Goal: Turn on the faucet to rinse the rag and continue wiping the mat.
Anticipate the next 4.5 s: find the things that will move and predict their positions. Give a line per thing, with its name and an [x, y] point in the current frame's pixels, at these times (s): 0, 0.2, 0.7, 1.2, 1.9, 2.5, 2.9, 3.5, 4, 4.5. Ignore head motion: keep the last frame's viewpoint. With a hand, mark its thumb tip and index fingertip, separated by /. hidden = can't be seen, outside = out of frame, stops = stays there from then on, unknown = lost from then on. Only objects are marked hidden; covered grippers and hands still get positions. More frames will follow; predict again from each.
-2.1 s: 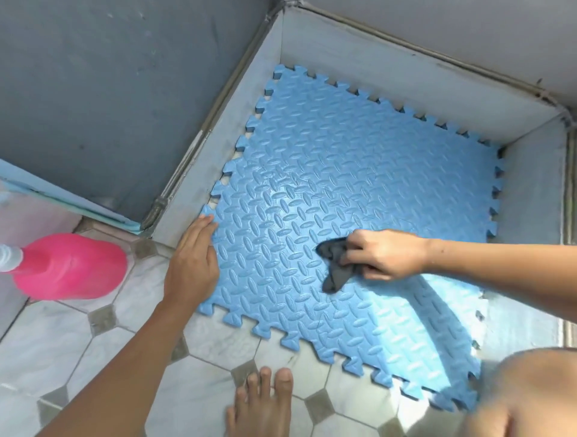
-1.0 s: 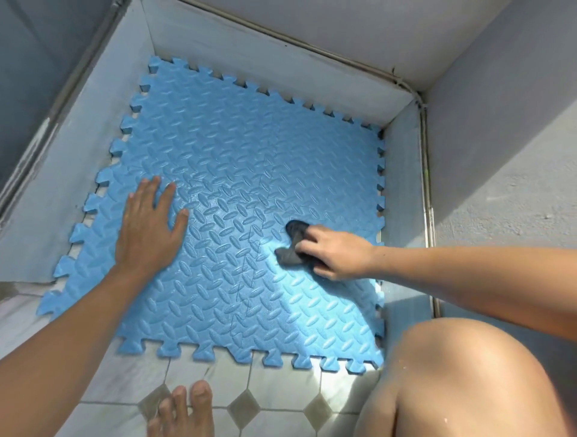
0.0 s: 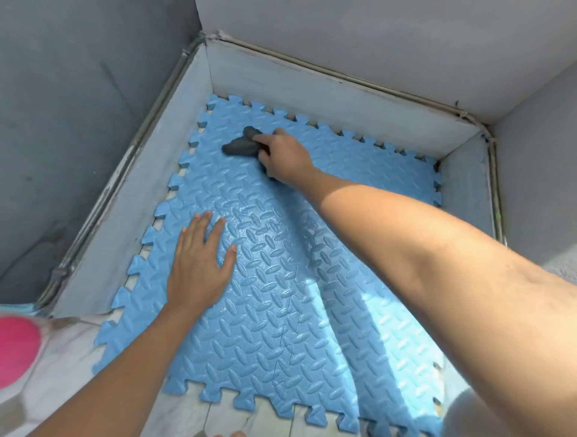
dark gray and yellow rag: [249, 145] [366, 140] [299, 181] [299, 139] [353, 170] [324, 177] [236, 311] [278, 135] [262, 147] [318, 201]
left hand: [231, 244]/[218, 219] [231, 245]/[217, 220] [219, 258]/[207, 234] [175, 286]/[164, 257] stops
right hand: [265, 152]/[257, 138] [380, 150]/[376, 144] [301, 194]/[303, 175] [314, 147]/[316, 137] [358, 183]/[364, 168] [347, 180]/[344, 161] [288, 305]/[271, 288] [303, 143]/[303, 134] [271, 157]/[279, 144] [345, 207]/[344, 188]

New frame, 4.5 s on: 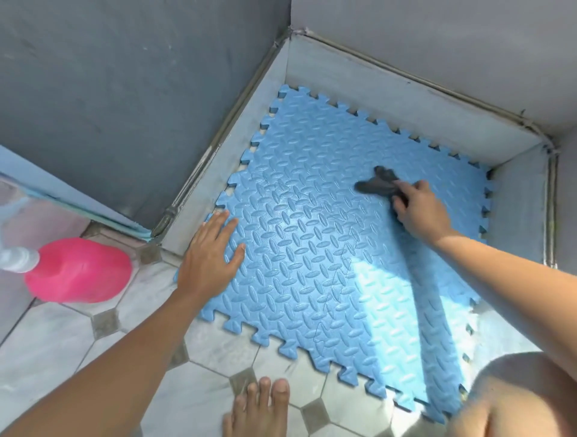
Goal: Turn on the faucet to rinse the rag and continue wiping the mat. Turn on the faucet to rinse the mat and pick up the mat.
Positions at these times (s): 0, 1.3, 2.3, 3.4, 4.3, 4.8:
blue foam puzzle mat: [347, 236] [347, 236] [368, 235] [294, 137] [289, 135] [278, 148]
dark gray and yellow rag: [382, 184] [63, 272] [67, 278] stops
left hand: [240, 243]/[233, 218] [93, 344]/[60, 370] [244, 108]/[229, 185] outside outside outside
right hand: [396, 198]/[397, 181] [119, 267]/[101, 251] [295, 134]/[286, 134] unknown

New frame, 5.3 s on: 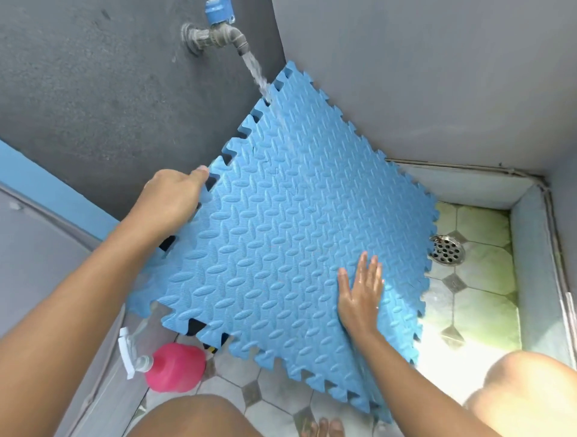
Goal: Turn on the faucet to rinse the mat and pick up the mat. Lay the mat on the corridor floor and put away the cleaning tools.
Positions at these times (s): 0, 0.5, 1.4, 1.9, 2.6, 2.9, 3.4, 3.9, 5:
blue foam puzzle mat: [302, 239] [302, 251] [306, 236] [296, 239] [294, 239] [296, 234] [328, 249] [382, 257] hidden
blue faucet handle: [220, 9] [220, 9] [220, 9] [220, 9] outside outside [228, 2] stops
left hand: [209, 172]/[198, 201] [231, 188]/[210, 187] [227, 184]/[212, 184] [222, 175]/[204, 173] [208, 160]/[186, 155] [211, 163]/[190, 155] [269, 172]/[261, 158] unknown
right hand: [343, 269]/[364, 251] [259, 115]/[272, 98] [242, 234]/[254, 200] [352, 212]/[357, 196] outside/[257, 8] outside [393, 46]/[346, 7] outside unknown

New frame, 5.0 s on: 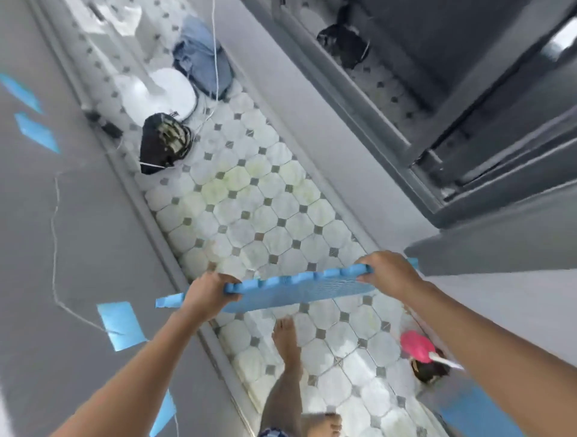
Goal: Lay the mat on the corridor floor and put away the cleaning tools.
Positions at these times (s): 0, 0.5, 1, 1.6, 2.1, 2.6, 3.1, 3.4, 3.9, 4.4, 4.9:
blue foam puzzle mat: [293, 290] [273, 257] [275, 259] [272, 244] [272, 244] [272, 244] [272, 244] [272, 244] [272, 244] hidden hidden
dark gray and yellow rag: [429, 368] [429, 368] [429, 368] [429, 368] [429, 368] [429, 368] [429, 368] [434, 364] outside outside hidden
pink spray bottle: [417, 346] [417, 346] [417, 346] [417, 346] [417, 346] [417, 346] [417, 346] [419, 347] [509, 411] outside hidden
left hand: [243, 294]/[241, 283] [222, 250]/[212, 246] [220, 235]/[207, 229] [238, 230]/[225, 219] [334, 276]/[330, 261] [432, 369]/[430, 353] [425, 368]/[430, 347] [427, 354]/[429, 346] [544, 436]/[559, 426] unknown
right hand: [360, 280]/[364, 276] [308, 210]/[311, 205] [293, 197]/[290, 184] [283, 211]/[281, 196] [373, 295]/[374, 289] [445, 411]/[441, 406] [414, 370]/[422, 374] [417, 362]/[420, 366] outside unknown

